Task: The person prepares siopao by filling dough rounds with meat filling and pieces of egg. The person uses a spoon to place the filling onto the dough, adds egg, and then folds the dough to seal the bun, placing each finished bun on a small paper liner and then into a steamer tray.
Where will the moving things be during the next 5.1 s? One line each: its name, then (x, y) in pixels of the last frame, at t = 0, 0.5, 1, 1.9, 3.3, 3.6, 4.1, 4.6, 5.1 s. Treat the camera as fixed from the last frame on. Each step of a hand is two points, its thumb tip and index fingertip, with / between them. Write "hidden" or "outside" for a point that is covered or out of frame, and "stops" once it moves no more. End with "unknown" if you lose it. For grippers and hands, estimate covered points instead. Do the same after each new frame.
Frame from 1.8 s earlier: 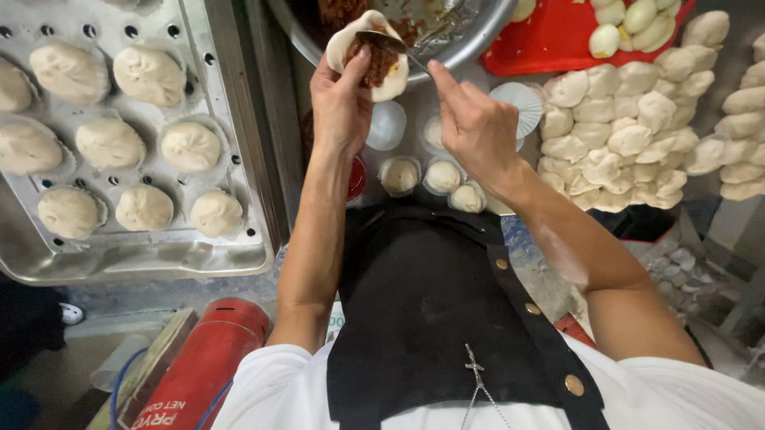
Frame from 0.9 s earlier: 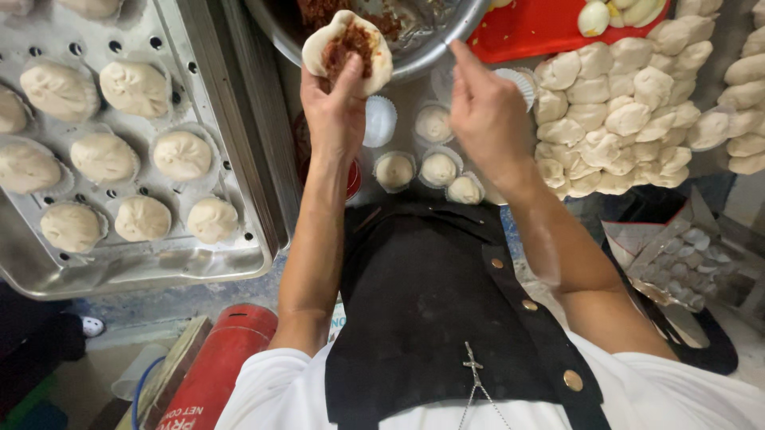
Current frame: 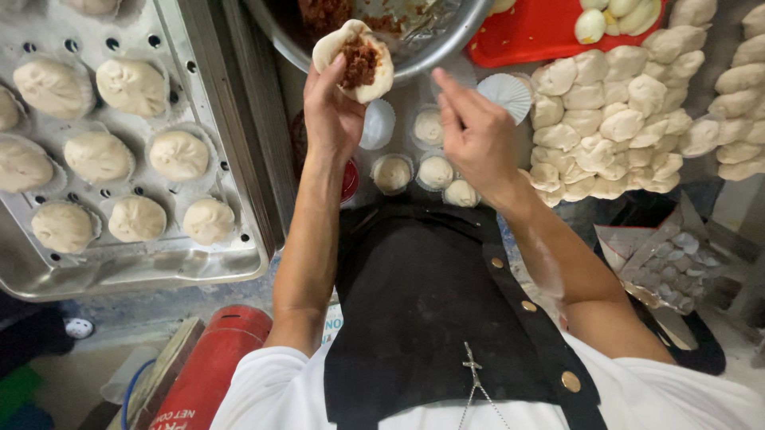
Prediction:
white dough round (siopao bun): (354, 62) (356, 69) (369, 80) (400, 90) (406, 120) (392, 117) (384, 118) (381, 119) (395, 117)
metal spoon: (412, 60) (417, 39) outside stops
boiled egg wedge: hidden hidden hidden (492, 39) (414, 120) (401, 119) (387, 119) (384, 121) (400, 119)
small egg yolk piece: hidden hidden hidden hidden hidden hidden hidden (470, 37) (443, 58)
left hand: (339, 66)/(343, 38) (346, 77)/(353, 50) (363, 85)/(368, 63) (397, 94)/(402, 73) (402, 126)/(409, 94) (393, 116)/(398, 95) (381, 114)/(388, 94) (380, 113)/(386, 96) (393, 112)/(401, 92)
right hand: (443, 101)/(436, 70) (436, 55)/(431, 41) (472, 67)/(470, 45) (501, 32)/(505, 39) (432, 124)/(433, 116) (469, 87)/(462, 78) (437, 55)/(441, 36) (469, 43)/(469, 34) unknown

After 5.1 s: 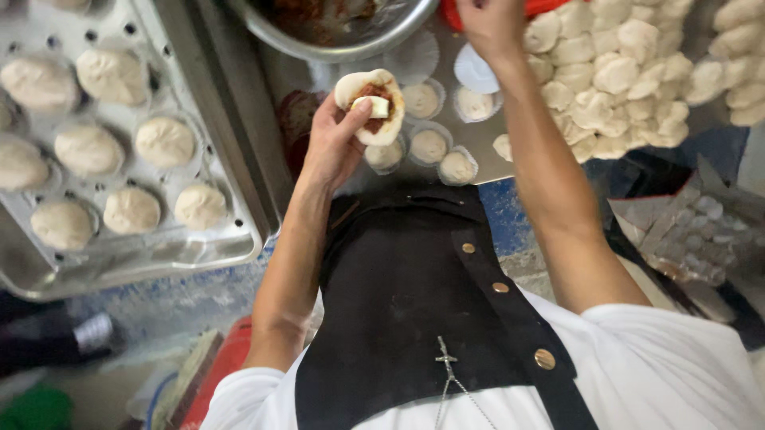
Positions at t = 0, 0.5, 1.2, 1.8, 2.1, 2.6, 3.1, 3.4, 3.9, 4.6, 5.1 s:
white dough round (siopao bun): (369, 106) (366, 99) (376, 81) (380, 96) (394, 108) (392, 128) (405, 115) (391, 98) (399, 95) (393, 95) (369, 102)
boiled egg wedge: (374, 107) (368, 102) (383, 91) (374, 101) hidden hidden hidden hidden hidden hidden hidden
small egg yolk piece: (416, 41) (369, 77) (382, 67) (387, 85) (395, 100) hidden hidden hidden hidden hidden hidden
left hand: (365, 102)/(373, 80) (363, 104)/(363, 65) (392, 98)/(370, 54) (385, 105)/(386, 66) (396, 112)/(405, 78) (397, 125)/(412, 96) (401, 126)/(395, 60) (380, 94)/(384, 62) (392, 100)/(397, 56) (359, 84)/(376, 51) (325, 120)/(363, 62)

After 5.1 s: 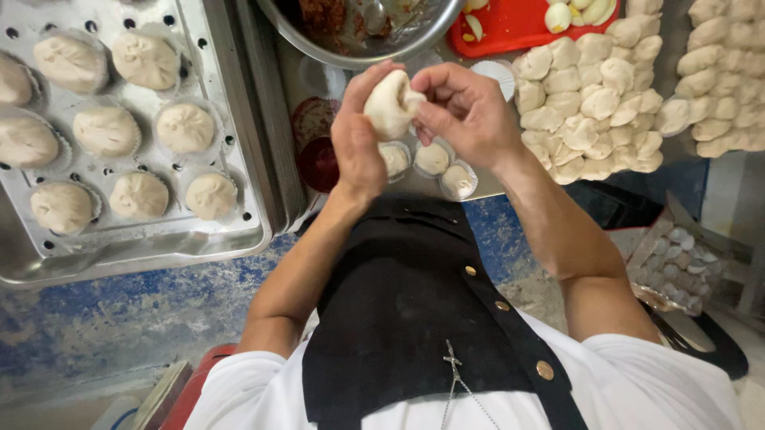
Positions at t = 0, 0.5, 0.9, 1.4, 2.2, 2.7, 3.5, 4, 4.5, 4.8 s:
white dough round (siopao bun): (392, 104) (400, 116) (395, 103) (392, 109) (387, 131) (382, 123) (348, 158) (485, 134) (498, 119) (498, 119)
white paper liner: (361, 104) (361, 104) (361, 104) (361, 104) (361, 104) (361, 104) (335, 158) (475, 137) (495, 137) (495, 137)
white dough round (siopao bun): hidden hidden hidden hidden hidden hidden hidden hidden (543, 142) (499, 170)
left hand: (354, 113)/(390, 68) (369, 80)/(416, 90) (349, 73)/(406, 72) (370, 81)/(392, 51) (363, 77)/(415, 95) (279, 139)/(292, 117) (312, 98)/(348, 124) (315, 83)/(319, 74) (345, 107)/(328, 87) (407, 106)/(430, 74)
right hand: (417, 109)/(414, 97) (415, 118)/(418, 102) (415, 105)/(423, 88) (405, 115)/(407, 105) (391, 156)/(392, 106) (381, 137)/(383, 105) (342, 173)/(342, 134) (461, 139)/(488, 120) (530, 143)/(548, 140) (517, 158)/(516, 141)

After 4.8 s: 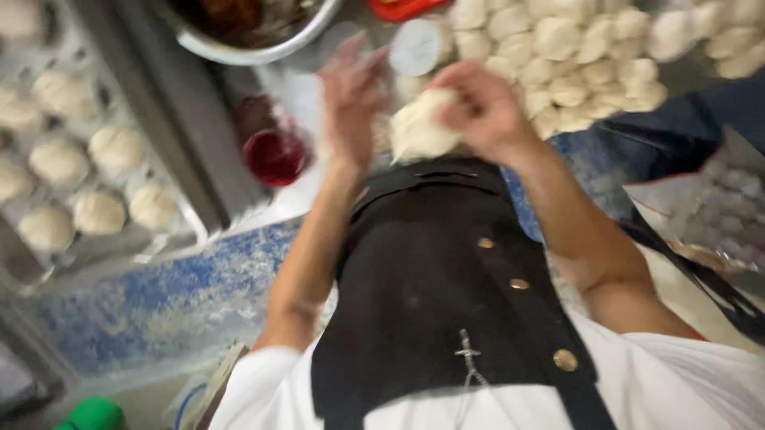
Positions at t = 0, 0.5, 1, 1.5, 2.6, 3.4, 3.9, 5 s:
white dough round (siopao bun): (424, 124) (295, 109) (263, 115) (264, 70) (265, 33) (260, 36) (261, 41) outside
left hand: (310, 72)/(340, 35) (224, 40)/outside (188, 50)/(224, 5) (274, 90)/(270, 56) (267, 33)/(276, 27) (262, 34)/(272, 30) (262, 38)/(271, 33) outside
right hand: (439, 107)/(438, 88) (270, 41)/outside (276, 102)/(271, 88) outside outside outside outside outside

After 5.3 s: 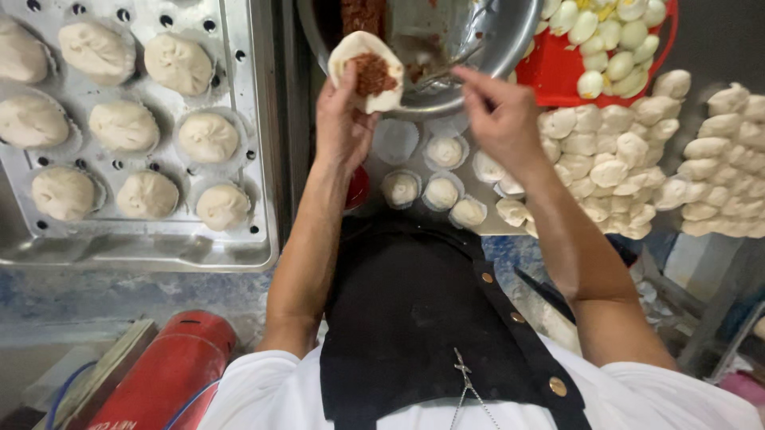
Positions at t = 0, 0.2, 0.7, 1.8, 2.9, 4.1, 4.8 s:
metal spoon: (440, 70) (461, 63) (479, 52) stops
white dough round (siopao bun): (366, 72) (357, 93) (385, 126) (445, 123) (419, 122) (429, 99) (444, 116)
boiled egg wedge: hidden hidden hidden (472, 128) (421, 131) (433, 114) (450, 132)
small egg yolk piece: hidden hidden hidden (506, 81) (506, 81) (432, 85) (452, 106)
scoop of reddish meat filling: (372, 74) (363, 94) (389, 130) (449, 123) (424, 121) (435, 101) (443, 115)
left hand: (351, 68)/(363, 57) (348, 88)/(353, 73) (380, 116)/(386, 105) (442, 115)/(448, 103) (428, 133)/(428, 105) (426, 113)/(428, 85) (444, 131)/(444, 95)
right hand: (468, 93)/(457, 76) (479, 76)/(476, 59) (465, 62)/(468, 58) (487, 133)/(485, 105) unknown

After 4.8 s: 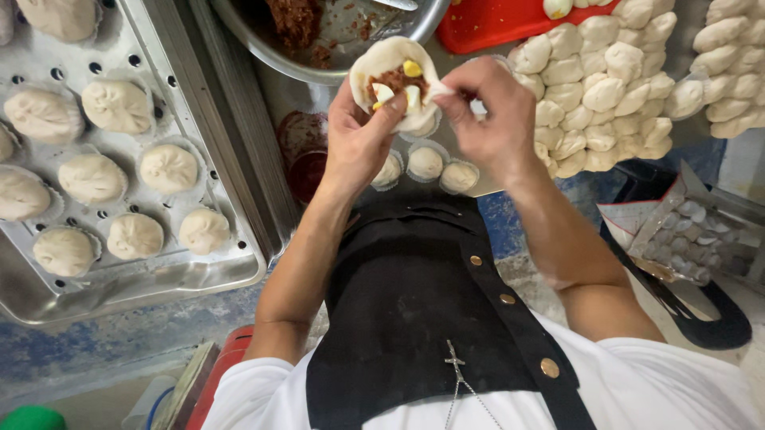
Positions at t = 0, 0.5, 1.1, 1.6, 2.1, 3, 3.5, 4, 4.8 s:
white dough round (siopao bun): (396, 84) (409, 104) (412, 109) (407, 112) (397, 108) (393, 103) (401, 97) (381, 122) (384, 130)
small egg yolk piece: (411, 68) (417, 95) (394, 108) (387, 113) (381, 117) hidden hidden hidden hidden
scoop of reddish meat filling: (396, 82) (401, 102) hidden hidden hidden hidden hidden hidden hidden
left hand: (400, 100)/(392, 61) (410, 113)/(418, 79) (417, 111)/(427, 73) (396, 135)/(403, 75) (396, 116)/(387, 68) (387, 112)/(373, 66) (373, 94)/(370, 49) (359, 134)/(388, 86) (322, 126)/(379, 97)
right hand: (431, 96)/(439, 70) (431, 112)/(437, 65) (424, 117)/(426, 90) (411, 128)/(413, 109) (406, 116)/(417, 104) (399, 110)/(412, 100) (397, 109)/(402, 88) (402, 125)/(405, 98) (411, 131)/(419, 114)

